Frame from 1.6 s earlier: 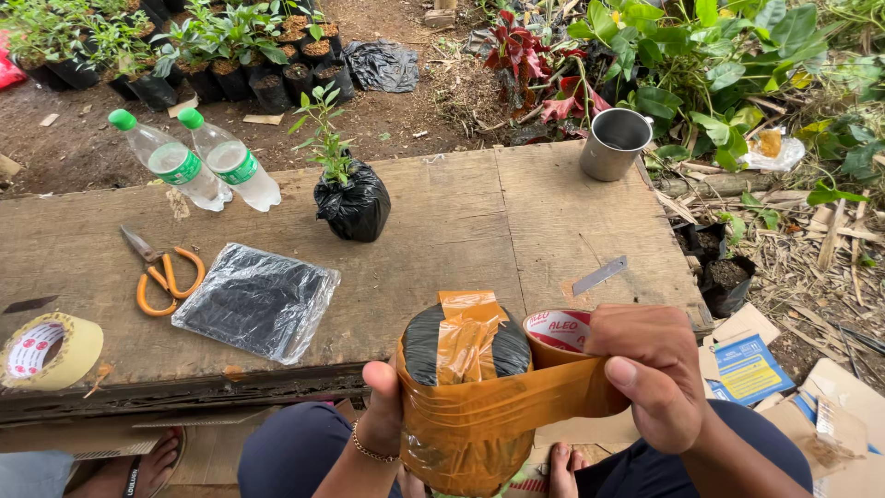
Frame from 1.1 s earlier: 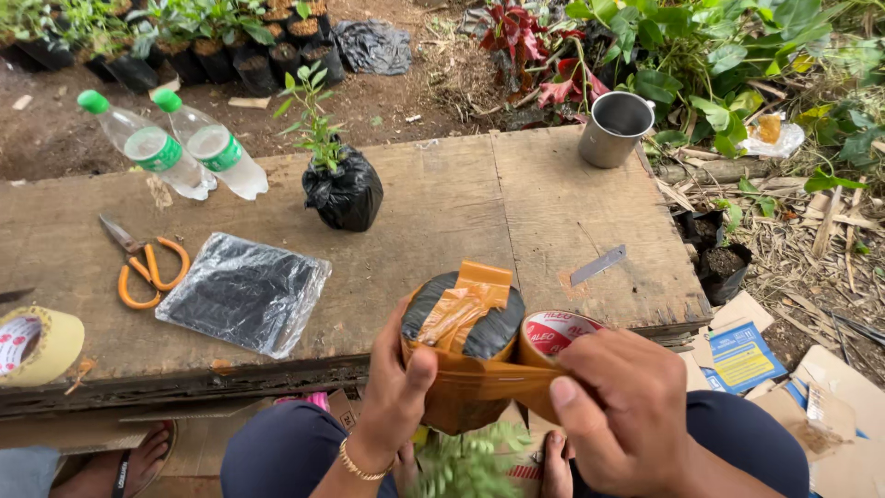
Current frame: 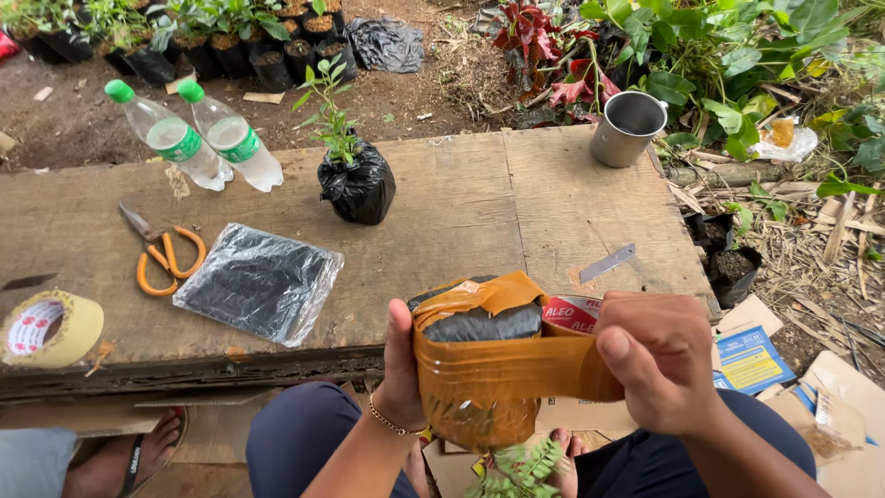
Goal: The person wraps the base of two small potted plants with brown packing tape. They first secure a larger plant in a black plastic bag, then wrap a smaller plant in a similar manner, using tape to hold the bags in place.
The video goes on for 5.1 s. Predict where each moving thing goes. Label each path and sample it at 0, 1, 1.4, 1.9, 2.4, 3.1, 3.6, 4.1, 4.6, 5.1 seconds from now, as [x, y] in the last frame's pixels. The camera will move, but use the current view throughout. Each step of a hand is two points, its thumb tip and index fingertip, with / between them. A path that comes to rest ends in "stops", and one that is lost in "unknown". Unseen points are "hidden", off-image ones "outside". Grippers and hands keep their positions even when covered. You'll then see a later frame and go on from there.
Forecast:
leafy plant with brown-taped base: [478, 367] [519, 277] [518, 275] [514, 291] [514, 291] [514, 291] [514, 291] [514, 291] [498, 284] [587, 232]
brown packing tape roll: [578, 338] [534, 333] [532, 357] [551, 355] [544, 370] [544, 367] [545, 364] [538, 369] [456, 303] [384, 245]
thin metal cutter blade: [607, 263] [607, 263] [607, 263] [607, 263] [587, 260] [551, 294] [604, 279] [637, 255] stops
left hand: [389, 300]/[495, 291] [570, 248]/[516, 249] [573, 257]/[536, 213] [536, 320]/[529, 319] [525, 321]/[535, 334] [544, 320]/[545, 318] [540, 319]/[542, 319] [546, 326]/[550, 325] [508, 385]/[496, 357] [409, 251]/[410, 235]
right hand: [606, 332]/[616, 357] [533, 325]/[531, 313] [528, 330]/[521, 337] [570, 310]/[551, 335] [595, 266]/[589, 244] [587, 289]/[565, 284] [613, 273]/[606, 273] [484, 290]/[487, 213] [487, 310]/[485, 218] [574, 201]/[562, 192]

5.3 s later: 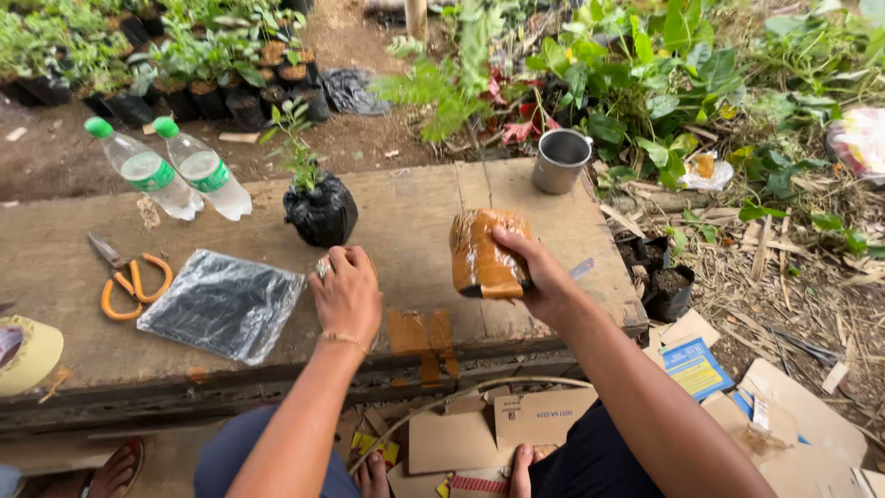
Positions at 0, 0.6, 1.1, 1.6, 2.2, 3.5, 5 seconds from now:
leafy plant with brown-taped base: [488, 253] [450, 255] [456, 271] [471, 241] [451, 234] [463, 225] [441, 226]
left hand: [369, 271]/[356, 248] [447, 215]/[464, 235] [439, 227]/[457, 251] [439, 224]/[467, 204] [395, 216]/[440, 206] [434, 226]/[442, 187] [398, 217]/[419, 186]
right hand: [499, 230]/[485, 236] [509, 207]/[471, 241] [495, 235]/[472, 246] [505, 211]/[474, 215] [547, 197]/[479, 198] [537, 205]/[481, 202] [493, 240]/[484, 204]

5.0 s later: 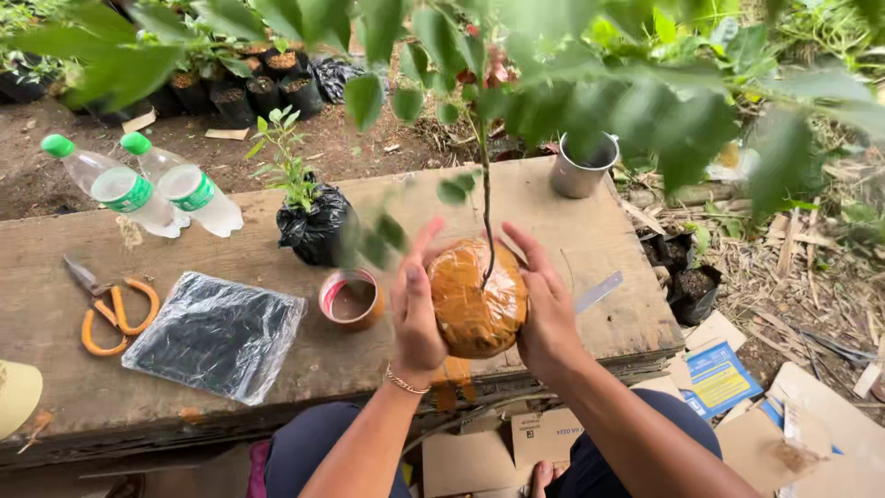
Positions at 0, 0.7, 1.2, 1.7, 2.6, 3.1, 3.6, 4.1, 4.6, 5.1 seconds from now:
leafy plant with brown-taped base: [478, 296] [489, 299] [470, 292] [501, 308] [487, 316] [505, 311] [526, 299] [500, 313] [485, 290] [484, 292]
left hand: [416, 260]/[436, 217] [485, 292]/[462, 244] [450, 261]/[446, 234] [519, 336]/[490, 246] [507, 357]/[474, 256] [447, 318]/[463, 221] [476, 376]/[433, 252] [494, 313]/[473, 258] [432, 240]/[451, 216] [424, 246]/[435, 235]
right hand: [519, 272]/[506, 230] [538, 256]/[534, 216] [526, 291]/[508, 236] [609, 252]/[505, 231] [570, 350]/[530, 225] [493, 361]/[521, 248] [541, 320]/[581, 233] [569, 269]/[515, 235] [513, 260]/[507, 223] [521, 238]/[489, 256]

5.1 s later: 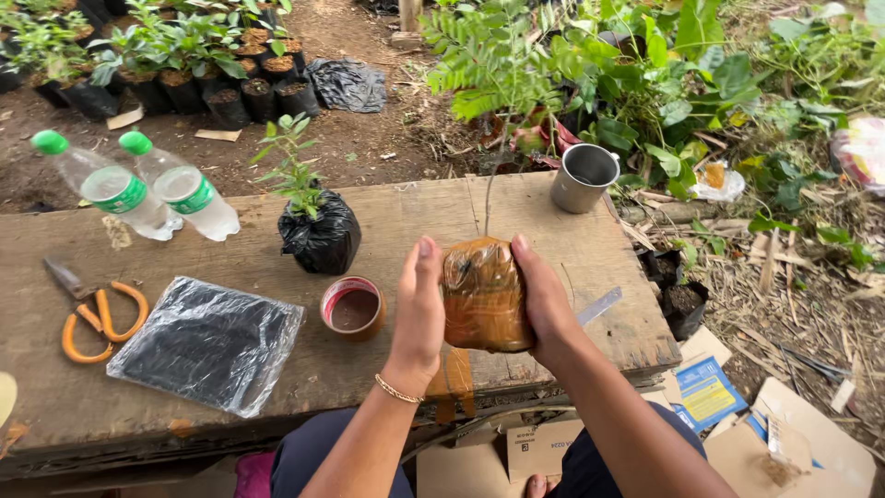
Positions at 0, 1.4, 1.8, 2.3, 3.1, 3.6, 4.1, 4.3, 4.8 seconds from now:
leafy plant with brown-taped base: [485, 295] [487, 294] [503, 289] [492, 285] [495, 301] [507, 279] [502, 284] [498, 270] [486, 289]
left hand: [428, 247]/[435, 236] [434, 239]/[480, 254] [423, 261]/[460, 222] [443, 242]/[477, 242] [439, 251]/[489, 254] [440, 251]/[461, 235] [443, 251]/[469, 218] [442, 243]/[476, 232] [431, 240]/[476, 247]
right hand: [523, 240]/[489, 258] [595, 211]/[519, 198] [596, 240]/[541, 209] [560, 259]/[524, 218] [546, 244]/[506, 235] [553, 240]/[522, 247] [548, 250]/[519, 241] [533, 247]/[523, 221] [529, 245]/[506, 224]

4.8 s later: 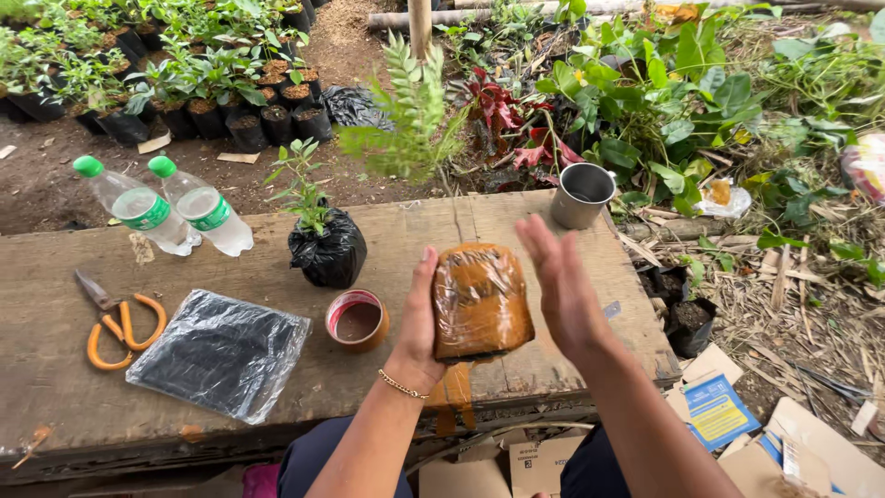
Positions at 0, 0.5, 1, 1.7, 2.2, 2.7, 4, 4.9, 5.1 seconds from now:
left hand: [428, 253]/[472, 261] [414, 257]/[436, 245] [421, 254]/[469, 253] [425, 264]/[451, 250] [485, 276]/[465, 261] [452, 263]/[465, 256] [442, 260]/[453, 263] [474, 272]/[465, 271] [478, 271]/[472, 278]
right hand: [523, 259]/[503, 239] [532, 249]/[499, 222] [527, 255]/[506, 227] [513, 291]/[509, 244] [518, 254]/[484, 274] [491, 278]/[488, 258] [460, 301]/[473, 266] [504, 259]/[486, 280] [501, 265]/[481, 286]

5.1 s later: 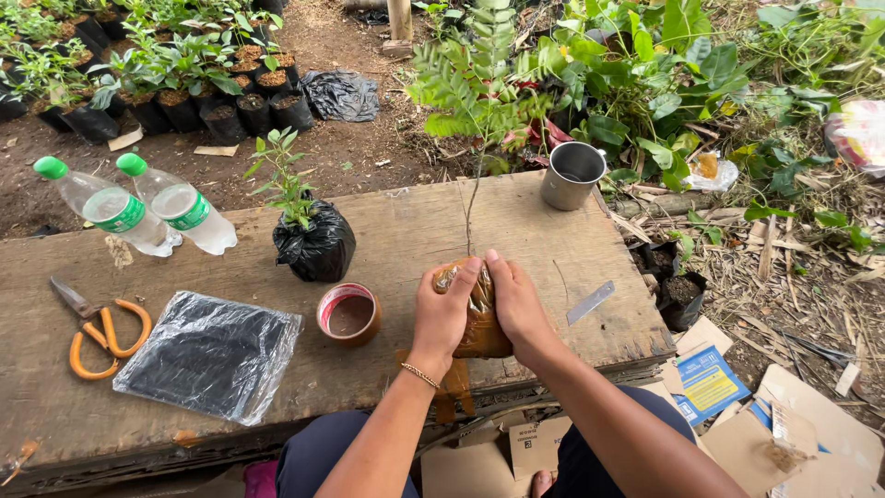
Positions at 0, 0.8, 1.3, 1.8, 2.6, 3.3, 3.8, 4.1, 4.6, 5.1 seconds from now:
leafy plant with brown-taped base: [476, 307] [485, 311] [472, 305] [461, 289] [467, 280] [474, 256] [486, 181] [485, 187] [472, 186] [472, 186]
left hand: [472, 260]/[466, 268] [436, 253]/[465, 271] [415, 252]/[453, 262] [410, 249]/[427, 240] [416, 249]/[429, 233] [436, 247]/[427, 237] [441, 279]/[426, 266] [356, 248]/[354, 246] [257, 251]/[275, 254] [268, 251]/[297, 244]
right hand: [494, 253]/[476, 276] [508, 260]/[484, 273] [518, 245]/[481, 253] [459, 295]/[485, 243] [456, 280]/[481, 241] [460, 272]/[506, 220] [468, 194]/[525, 164] [459, 205]/[521, 171] [351, 275]/[369, 207] [321, 275]/[341, 208]

